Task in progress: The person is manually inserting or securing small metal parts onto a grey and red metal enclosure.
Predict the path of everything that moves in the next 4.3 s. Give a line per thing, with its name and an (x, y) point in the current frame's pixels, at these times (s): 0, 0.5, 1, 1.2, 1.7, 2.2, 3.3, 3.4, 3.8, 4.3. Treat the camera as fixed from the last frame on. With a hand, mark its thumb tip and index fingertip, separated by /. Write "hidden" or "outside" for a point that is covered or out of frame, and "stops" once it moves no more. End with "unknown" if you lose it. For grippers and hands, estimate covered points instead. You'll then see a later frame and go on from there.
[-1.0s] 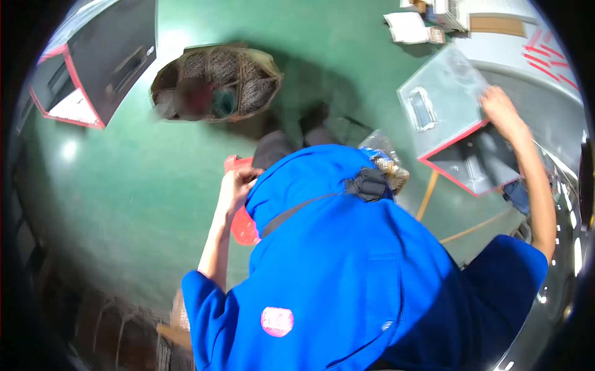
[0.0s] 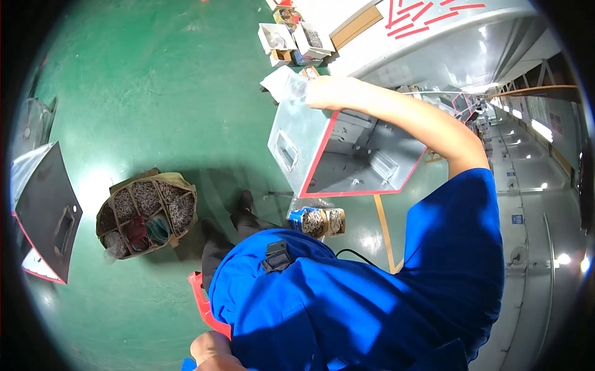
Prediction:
grey metal enclosure with red trim: (346, 144) (331, 146) (338, 141) stops
red plastic stool: (208, 308) (213, 290) stops
left hand: outside outside outside (486, 334)/(470, 336) (486, 319)/(489, 318) (496, 304)/(502, 301) (478, 299)/(465, 302) (475, 297)/(463, 299) (472, 289)/(459, 292) (456, 272)/(451, 268)
right hand: (319, 104)/(322, 100) (291, 129)/(287, 105) (491, 361)/(479, 361) (485, 354)/(475, 351) (484, 364)/(477, 368) (498, 332)/(492, 331) (483, 249)/(488, 248) (483, 245)/(487, 239) (489, 229)/(489, 224) (476, 242)/(472, 244)

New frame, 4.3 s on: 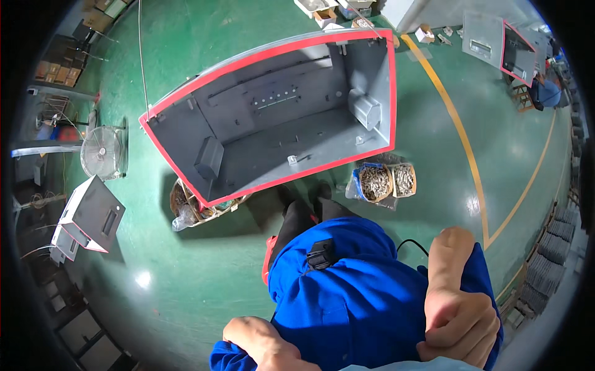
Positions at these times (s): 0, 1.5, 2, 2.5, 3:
left hand: outside (312, 361)/(318, 350) (316, 344)/(321, 336) outside outside
right hand: outside (403, 365)/(419, 364) (402, 354)/(402, 344) (464, 368)/outside (484, 359)/(474, 364)

